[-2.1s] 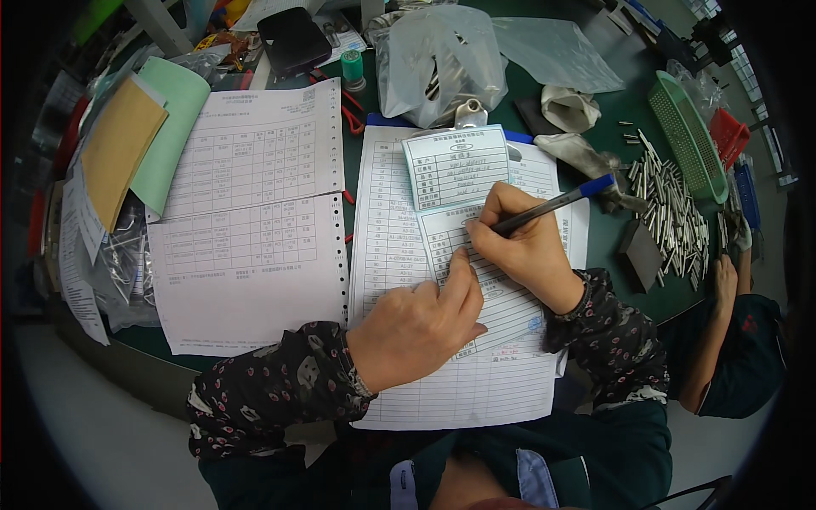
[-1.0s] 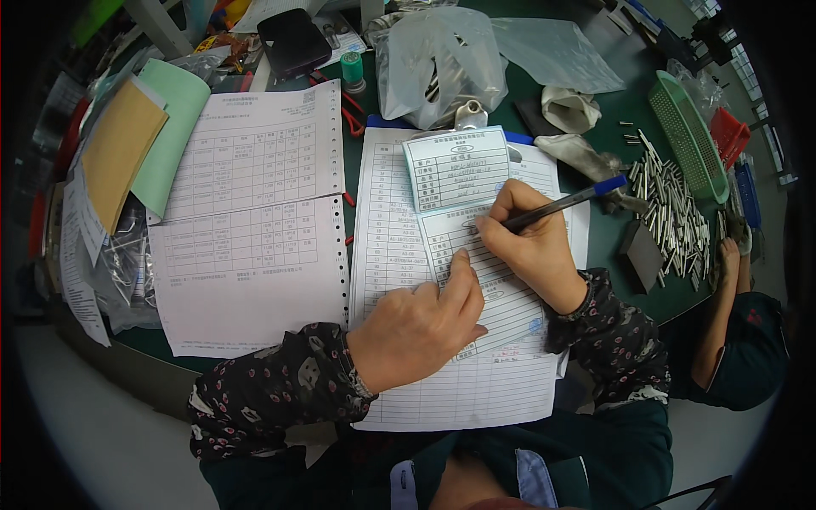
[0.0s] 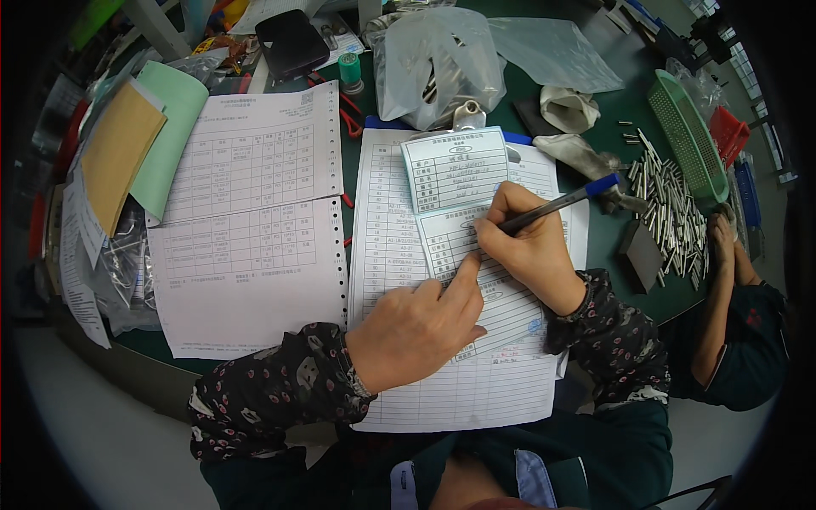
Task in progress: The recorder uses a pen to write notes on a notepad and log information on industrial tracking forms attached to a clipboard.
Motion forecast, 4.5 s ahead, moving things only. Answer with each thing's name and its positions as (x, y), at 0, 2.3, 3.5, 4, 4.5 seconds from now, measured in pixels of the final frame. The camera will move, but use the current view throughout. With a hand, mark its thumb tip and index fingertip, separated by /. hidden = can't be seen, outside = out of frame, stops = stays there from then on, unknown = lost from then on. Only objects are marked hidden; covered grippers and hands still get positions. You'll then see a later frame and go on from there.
black pen with blue cap: (544, 209) (555, 207) stops
right hand: (477, 228)/(499, 231) (488, 224)/(509, 229) (494, 223)/(514, 228) stops

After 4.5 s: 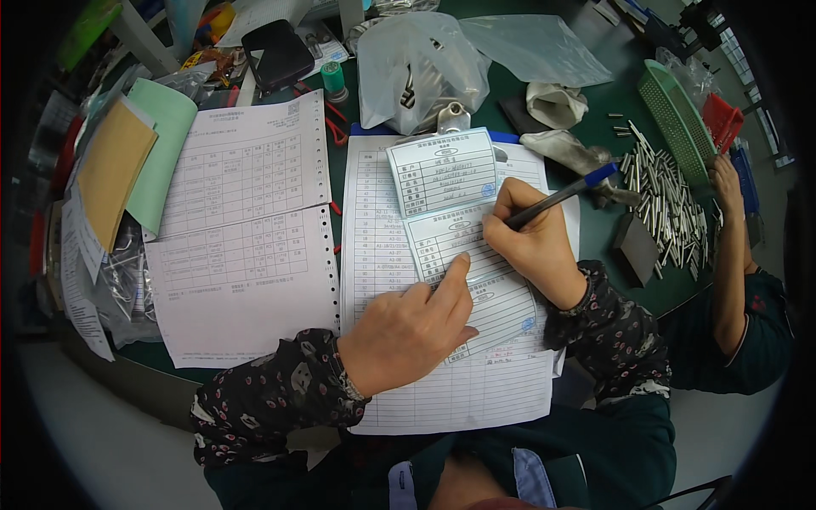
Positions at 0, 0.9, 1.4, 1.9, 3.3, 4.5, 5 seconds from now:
black pen with blue cap: (549, 201) (551, 199) (548, 197) (542, 209) (531, 213) (543, 208) (538, 210)
right hand: (487, 223)/(507, 227) (490, 222)/(510, 226) (474, 219)/(496, 224) (467, 225)/(490, 230) (461, 232)/(484, 235) (472, 227)/(493, 229) (472, 233)/(491, 235)

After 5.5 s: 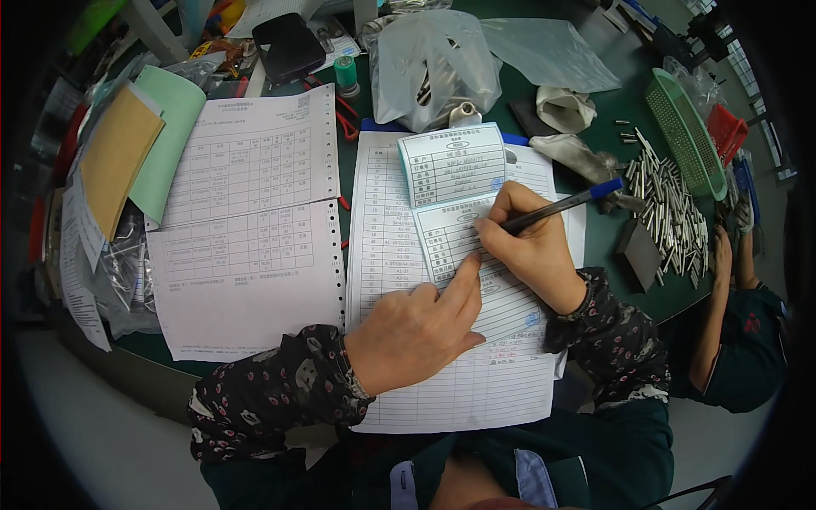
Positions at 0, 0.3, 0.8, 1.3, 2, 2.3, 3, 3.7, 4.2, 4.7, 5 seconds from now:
black pen with blue cap: (547, 212) (546, 212) (552, 207) (551, 210) (553, 209) (553, 208) (558, 207) (562, 206) (558, 207) (560, 205) (564, 203)
right hand: (477, 228)/(499, 231) (477, 230)/(497, 232) (481, 228)/(503, 231) (484, 226)/(504, 231) (486, 226)/(506, 231) (489, 228)/(509, 231) (491, 224)/(511, 229) (499, 223)/(518, 228) stops

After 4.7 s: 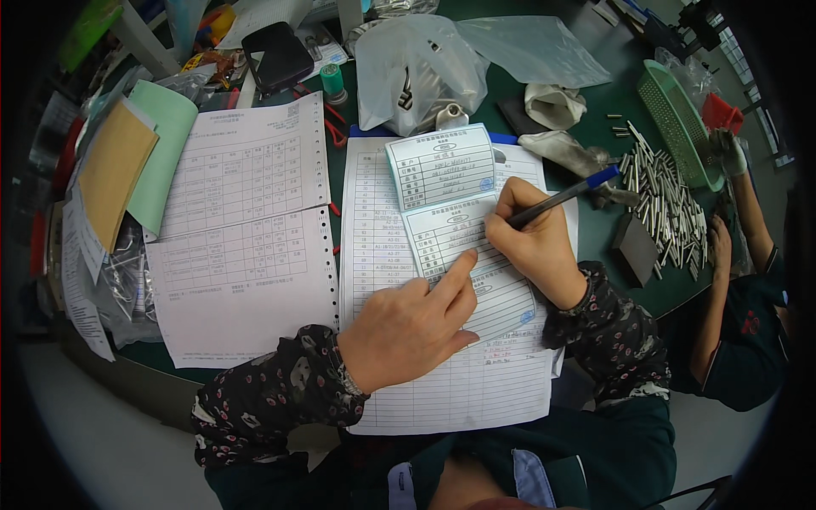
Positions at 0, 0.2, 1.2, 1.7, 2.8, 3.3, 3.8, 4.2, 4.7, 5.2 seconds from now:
black pen with blue cap: (551, 203) (555, 200) (560, 200) (562, 197) (533, 216) (533, 216) (542, 215) (549, 214) (543, 210) (541, 212)
right hand: (489, 224)/(509, 228) (490, 222)/(510, 226) (497, 219)/(517, 224) (498, 218)/(518, 223) (462, 237)/(483, 239) (464, 234)/(486, 237) unknown

